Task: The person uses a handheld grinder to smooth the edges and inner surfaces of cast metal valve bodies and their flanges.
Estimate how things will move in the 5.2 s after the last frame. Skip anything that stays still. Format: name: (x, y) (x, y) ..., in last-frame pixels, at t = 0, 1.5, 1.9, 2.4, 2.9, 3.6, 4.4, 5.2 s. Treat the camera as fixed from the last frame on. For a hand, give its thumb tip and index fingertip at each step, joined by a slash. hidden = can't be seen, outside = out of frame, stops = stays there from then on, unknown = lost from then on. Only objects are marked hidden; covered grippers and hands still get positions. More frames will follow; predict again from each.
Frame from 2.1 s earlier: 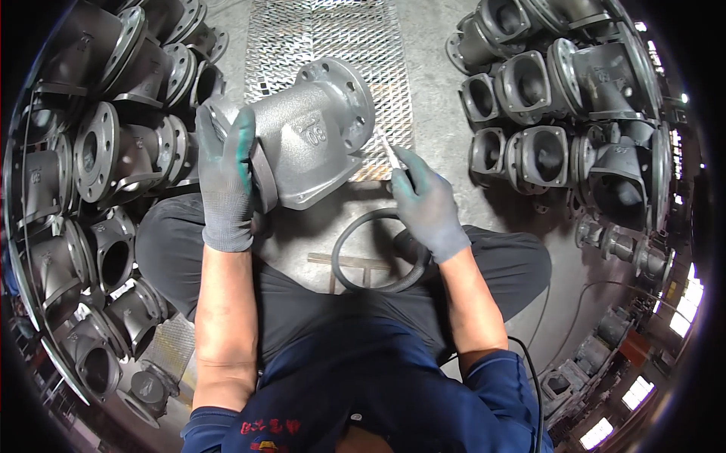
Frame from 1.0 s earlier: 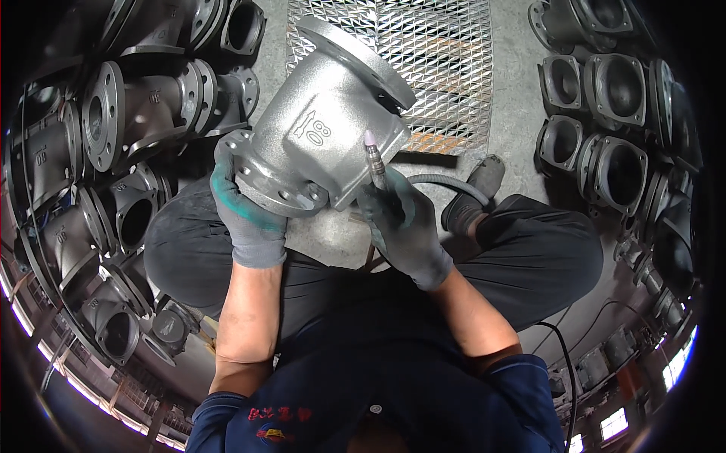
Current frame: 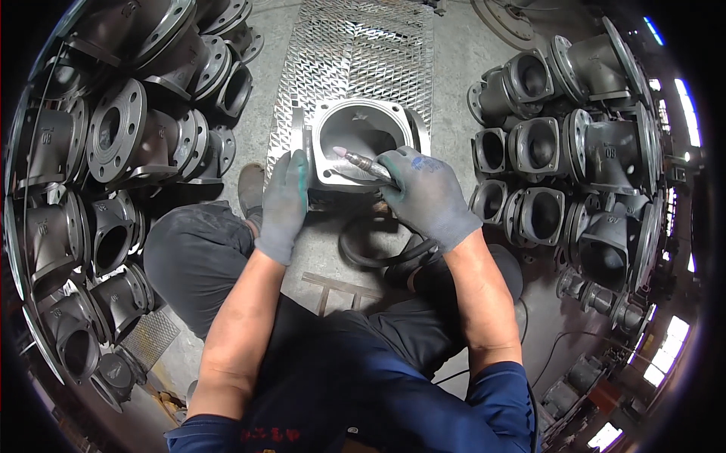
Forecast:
handheld pencil grinder with hose: (365, 165) (374, 97) (413, 93) hidden hidden (438, 181) (396, 159) (429, 158)
gray flanged cast valve body: (357, 147) (361, 129) (360, 152) (367, 145) (344, 171) (349, 171) (332, 172) (341, 175)
left hand: (299, 174)/(293, 147) (305, 138)/(305, 133) (295, 159)/(309, 167) (308, 153)/(319, 164) (333, 222)/(317, 166) (323, 187)/(314, 179) (328, 221)/(335, 194) (352, 204)/(330, 186)
right hand: (389, 188)/(384, 163) (389, 92)/(390, 87) (425, 96)/(428, 92) (432, 153)/(429, 151) (401, 169)/(393, 169) (440, 202)/(440, 173) (399, 182)/(402, 149) (429, 171)/(420, 147)

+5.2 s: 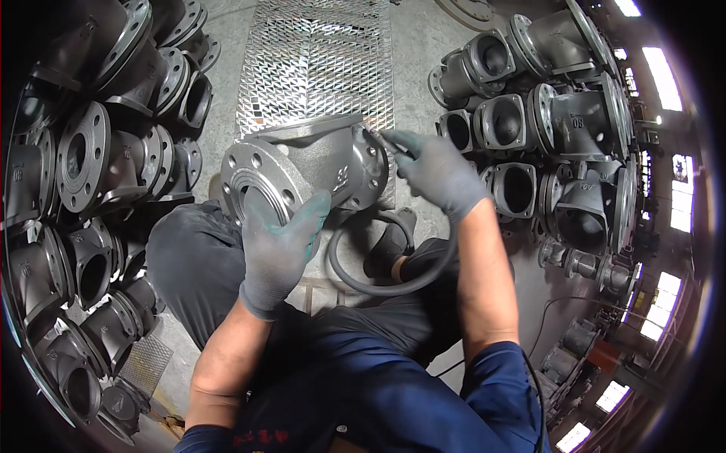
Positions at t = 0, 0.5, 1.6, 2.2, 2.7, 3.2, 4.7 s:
handheld pencil grinder with hose: (394, 145) (397, 152) (394, 144) (391, 152) (388, 142) (418, 155) (370, 173)
gray flanged cast valve body: (306, 173) (315, 174) (318, 174) (321, 169) (322, 168) (325, 175) (319, 177)
left hand: (321, 201)/(297, 186) (336, 213)/(298, 189) (322, 217)/(305, 193) (311, 215)/(314, 183) (317, 208)/(323, 184) (327, 249)/(295, 181) (319, 230)/(275, 177)
right hand: (395, 158)/(383, 135) (417, 156)/(397, 146) (414, 162)/(395, 157) (411, 162)/(391, 157) (404, 162)/(388, 153) (424, 167)/(415, 144) (378, 189)/(368, 161)

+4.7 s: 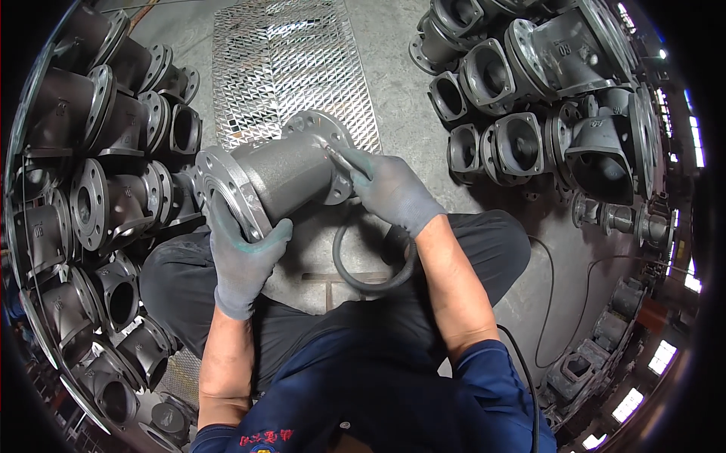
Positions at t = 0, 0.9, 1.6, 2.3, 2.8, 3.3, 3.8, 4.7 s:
handheld pencil grinder with hose: (339, 159) (366, 161) (387, 162) (365, 157) (354, 159) (375, 145) (329, 122) (385, 148)
gray flanged cast valve body: (278, 176) (289, 172) (280, 171) (287, 174) (282, 177) (282, 184) (265, 195) (319, 198)
left hand: (286, 227)/(238, 185) (307, 240)/(245, 175) (297, 226)/(245, 170) (273, 188)/(269, 175) (267, 173)/(255, 170) (256, 203)/(236, 179) (196, 209)/(216, 189) (308, 232)/(265, 217)
right hand: (351, 173)/(335, 147) (377, 181)/(376, 156) (392, 184)/(388, 161) (374, 175)/(369, 147) (365, 172)/(358, 150) (376, 161)/(375, 142) (327, 145)/(330, 125) (373, 165)/(382, 167)

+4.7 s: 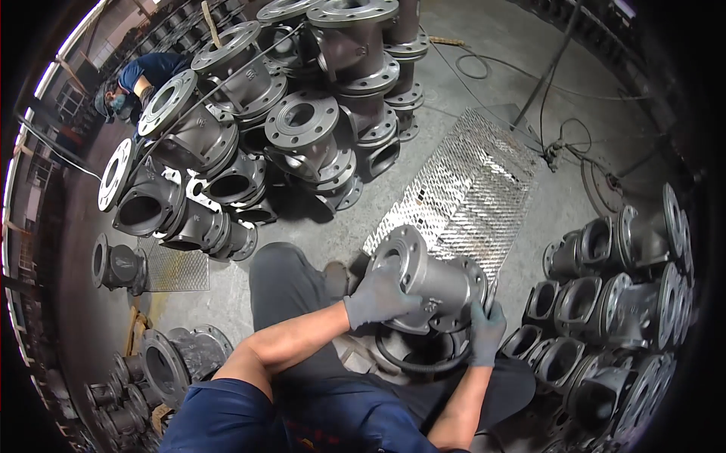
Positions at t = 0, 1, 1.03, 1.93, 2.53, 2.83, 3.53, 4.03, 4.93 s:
handheld pencil grinder with hose: (491, 297) (445, 250) (447, 253) (584, 390) outside (564, 441) (547, 337) (524, 302) (499, 289)
gray flanged cast valve body: (431, 289) (281, 91) (285, 92) (299, 96) stops
gray flanged cast valve body: (615, 402) (615, 402) (615, 402) (615, 402) (612, 389) (602, 393) (438, 265) (448, 257) (447, 266)
left hand: (421, 299)/(400, 266) (299, 71)/(287, 47) (308, 71)/(290, 43) (531, 231)/(544, 187) (603, 411)/(631, 416) (589, 415)/(620, 419) (427, 270)/(467, 288) (475, 294)/(483, 294) (431, 222)/(433, 214)
right hand: (477, 300)/(478, 306) (420, 263)/(424, 253) (422, 265)/(426, 254) (566, 390)/(570, 370) outside/(573, 437) (564, 431)/(570, 423) (531, 345)/(533, 326) (513, 301)/(509, 294) (493, 289)/(477, 293)

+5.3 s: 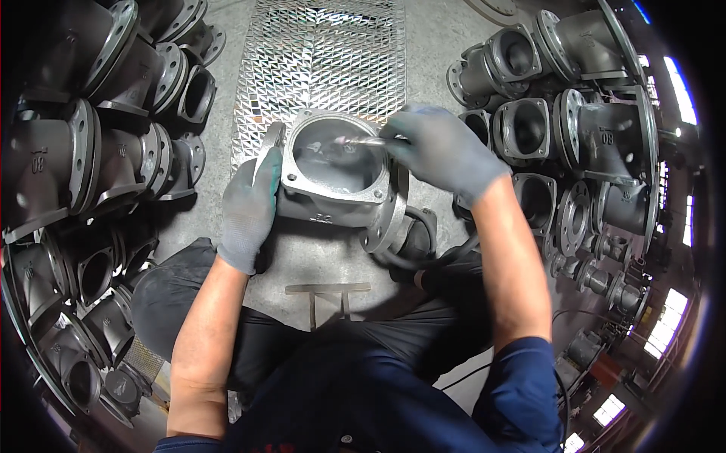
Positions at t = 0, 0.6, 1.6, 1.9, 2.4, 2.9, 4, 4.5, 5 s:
handheld pencil grinder with hose: (368, 142) (332, 139) (335, 132) (328, 122) (324, 128) (331, 130) (389, 227) (336, 187) (337, 188)
gray flanged cast valve body: (335, 176) (333, 179) (329, 180) (324, 181) (322, 184) (328, 183) (317, 189) (320, 186) (323, 186)
left hand: (272, 172)/(275, 154) (270, 176)/(275, 155) (263, 170)/(263, 163) (260, 180)/(260, 157) (253, 180)/(252, 161) (260, 185)/(264, 165) (284, 225)/(269, 207) (283, 218)/(266, 196) (288, 221)/(268, 200)
right hand: (392, 141)/(388, 130) (355, 127)/(350, 125) (359, 124)/(356, 120) (350, 116)/(353, 106) (346, 123)/(347, 110) (352, 123)/(354, 115) (392, 232)/(386, 219) (362, 206)/(354, 195) (358, 207)/(354, 194)

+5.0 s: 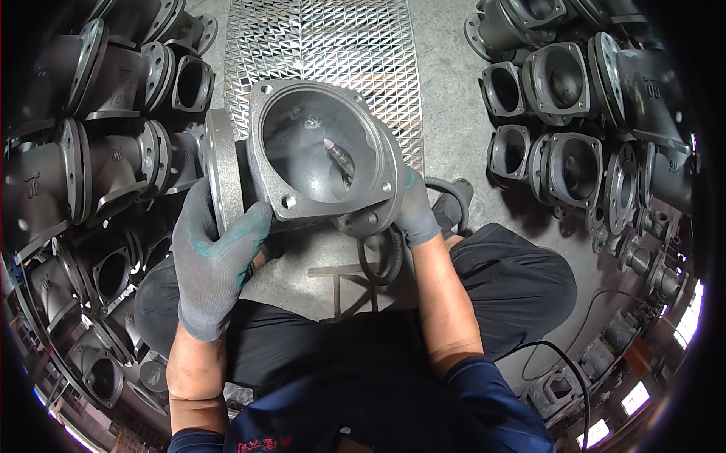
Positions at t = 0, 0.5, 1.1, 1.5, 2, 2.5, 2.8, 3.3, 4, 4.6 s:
handheld pencil grinder with hose: (341, 160) (339, 162) (339, 165) (341, 161) (337, 159) (428, 174) (448, 177) (359, 268) (337, 275) (322, 266)
gray flanged cast valve body: (309, 159) (306, 159) (307, 159) (303, 157) (304, 159) (311, 177) (311, 172) (313, 187) (315, 201) (312, 200)
left hand: (259, 205)/(243, 183) (255, 206)/(236, 185) (254, 208)/(233, 182) (253, 211)/(236, 184) (250, 211)/(229, 179) (297, 279)/(238, 174) (310, 269)/(236, 173) (326, 279)/(256, 210) (340, 282)/(282, 237) (334, 280)/(281, 239)
right hand: (367, 180)/(363, 165) (370, 183)/(368, 164) (370, 184)/(369, 165) (374, 181)/(373, 164) (368, 179)/(367, 165) (435, 187)/(427, 176) (454, 195)/(449, 174) (385, 300)/(374, 249) (334, 294)/(326, 254) (330, 295)/(320, 258)

